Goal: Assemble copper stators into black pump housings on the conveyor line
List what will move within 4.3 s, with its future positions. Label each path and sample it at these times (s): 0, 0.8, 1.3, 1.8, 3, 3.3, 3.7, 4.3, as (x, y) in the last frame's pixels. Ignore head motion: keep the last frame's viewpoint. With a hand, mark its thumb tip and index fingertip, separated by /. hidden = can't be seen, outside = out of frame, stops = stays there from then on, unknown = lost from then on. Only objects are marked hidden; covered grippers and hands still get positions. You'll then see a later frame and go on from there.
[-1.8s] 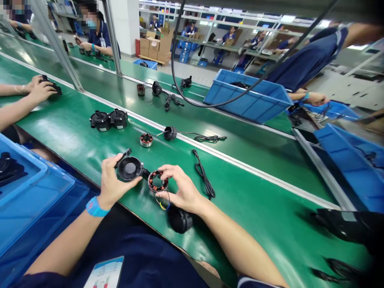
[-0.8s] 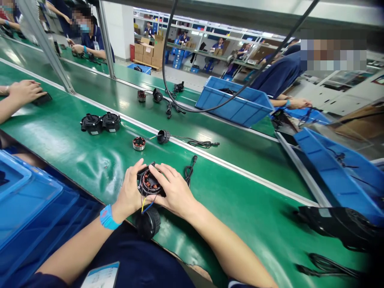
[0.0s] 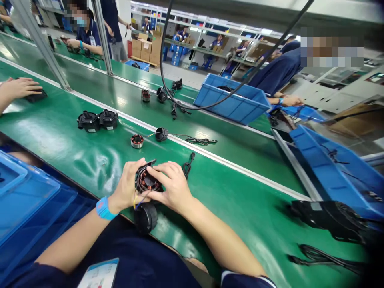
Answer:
black pump housing: (146, 179) (138, 162) (135, 171) (145, 183) (143, 190) (144, 190) (140, 186) (149, 182)
copper stator: (149, 180) (138, 161) (135, 171) (146, 183) (144, 186) (144, 186) hidden hidden
black ribbed cap with power cord: (145, 218) (141, 197) (171, 181) (180, 163) (154, 166) (154, 169) (148, 175) (151, 176)
left hand: (154, 196)/(141, 162) (148, 168)/(130, 151) (146, 174)/(138, 171) (151, 190)/(148, 183) (138, 192)/(145, 185) (138, 193)/(141, 187) (134, 188)/(137, 186) (155, 195)/(161, 155)
right hand: (143, 197)/(148, 170) (134, 237)/(129, 239) (173, 198)/(171, 156) (171, 175)/(177, 152) (152, 180)/(150, 150) (149, 183)/(152, 154) (148, 188)/(140, 162) (151, 203)/(145, 163)

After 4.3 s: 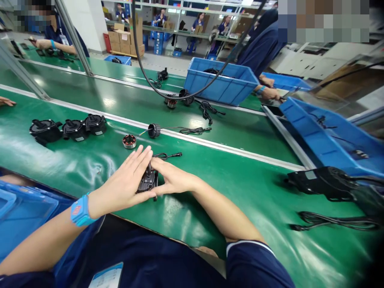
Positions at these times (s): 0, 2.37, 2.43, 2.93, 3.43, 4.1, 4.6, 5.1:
black pump housing: (146, 182) hidden (319, 184) (322, 186) (323, 185) (333, 185) stops
black ribbed cap with power cord: (147, 176) hidden (335, 179) (338, 182) (340, 181) (346, 169) hidden hidden
pair of copper stators with wired caps: (171, 101) (171, 101) (171, 101) (171, 101) (171, 101) (171, 101) (198, 127) (216, 144)
left hand: (154, 194)/(153, 153) (182, 180)/(176, 166) (182, 180)/(176, 166) (181, 180)/(176, 166) (180, 180)/(176, 167) (181, 188)/(183, 178) unknown

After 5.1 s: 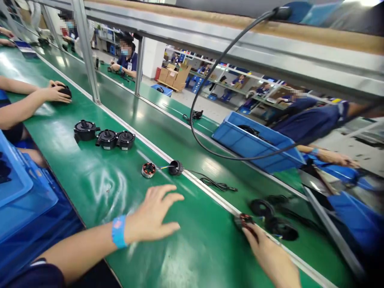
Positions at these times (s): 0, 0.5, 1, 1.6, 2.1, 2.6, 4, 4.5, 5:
black pump housing: (125, 140) (125, 140) (130, 144) (107, 180) (103, 180) (136, 222) (132, 224) (127, 210) (115, 212)
copper stator: (148, 170) (148, 170) (148, 170) (148, 170) (167, 150) hidden (133, 235) (125, 217) (109, 227)
black ribbed cap with power cord: (175, 168) (175, 168) (175, 168) (175, 185) (166, 179) hidden outside outside (149, 261)
pair of copper stators with wired caps: (246, 223) (173, 219) (170, 213) stops
left hand: (175, 222)/(181, 196) (146, 146)/(145, 143) (130, 153)/(133, 144) (116, 188)/(100, 170) (113, 188)/(90, 169) (148, 238)/(120, 198) (142, 244)/(119, 204) (139, 223)/(115, 193) (130, 226)/(96, 227)
right hand: (245, 228)/(246, 226) (174, 199)/(173, 191) (159, 171)/(163, 170) (157, 174)/(151, 164) (164, 163)/(172, 159) unknown

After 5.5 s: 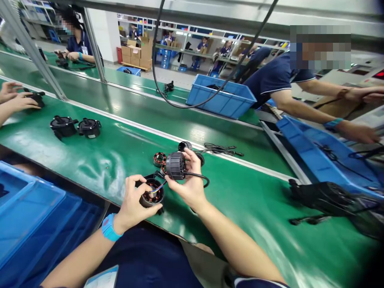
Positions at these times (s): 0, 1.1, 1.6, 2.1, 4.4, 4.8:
black pump housing: (151, 194) (146, 198) (151, 194) (147, 199) (282, 172) (282, 171)
black ribbed cap with power cord: (175, 166) (151, 189) (151, 190) (145, 195) (291, 166) (290, 166)
left hand: (156, 201)/(149, 194) (135, 202)/(139, 196) (155, 202)/(164, 172) (146, 202)/(155, 178) (201, 204)/(212, 189) (199, 206)/(211, 191)
right hand: (167, 176)/(184, 150) (157, 211)/(143, 174) (152, 213)/(138, 175) (148, 218)/(144, 175) (277, 167)/(274, 169) (277, 169)/(283, 171)

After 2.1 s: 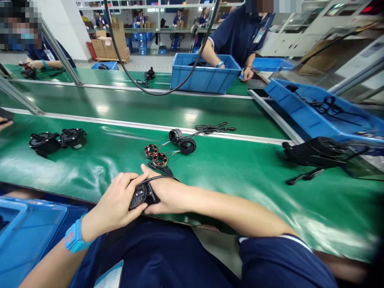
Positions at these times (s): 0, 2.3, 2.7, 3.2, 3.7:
black pump housing: (144, 198) (267, 139) (267, 139) (282, 137) (282, 137)
black ribbed cap with power cord: (141, 194) (274, 132) (273, 132) (288, 130) (288, 130)
left hand: (142, 201)/(145, 176) (199, 188)/(207, 171) (198, 189)/(206, 173) (200, 161)/(191, 137) (116, 45)/(131, 65)
right hand: (147, 216)/(134, 175) (266, 134)/(264, 137) (266, 136)/(273, 136) (304, 135)/(302, 132) (187, 20)/(175, 31)

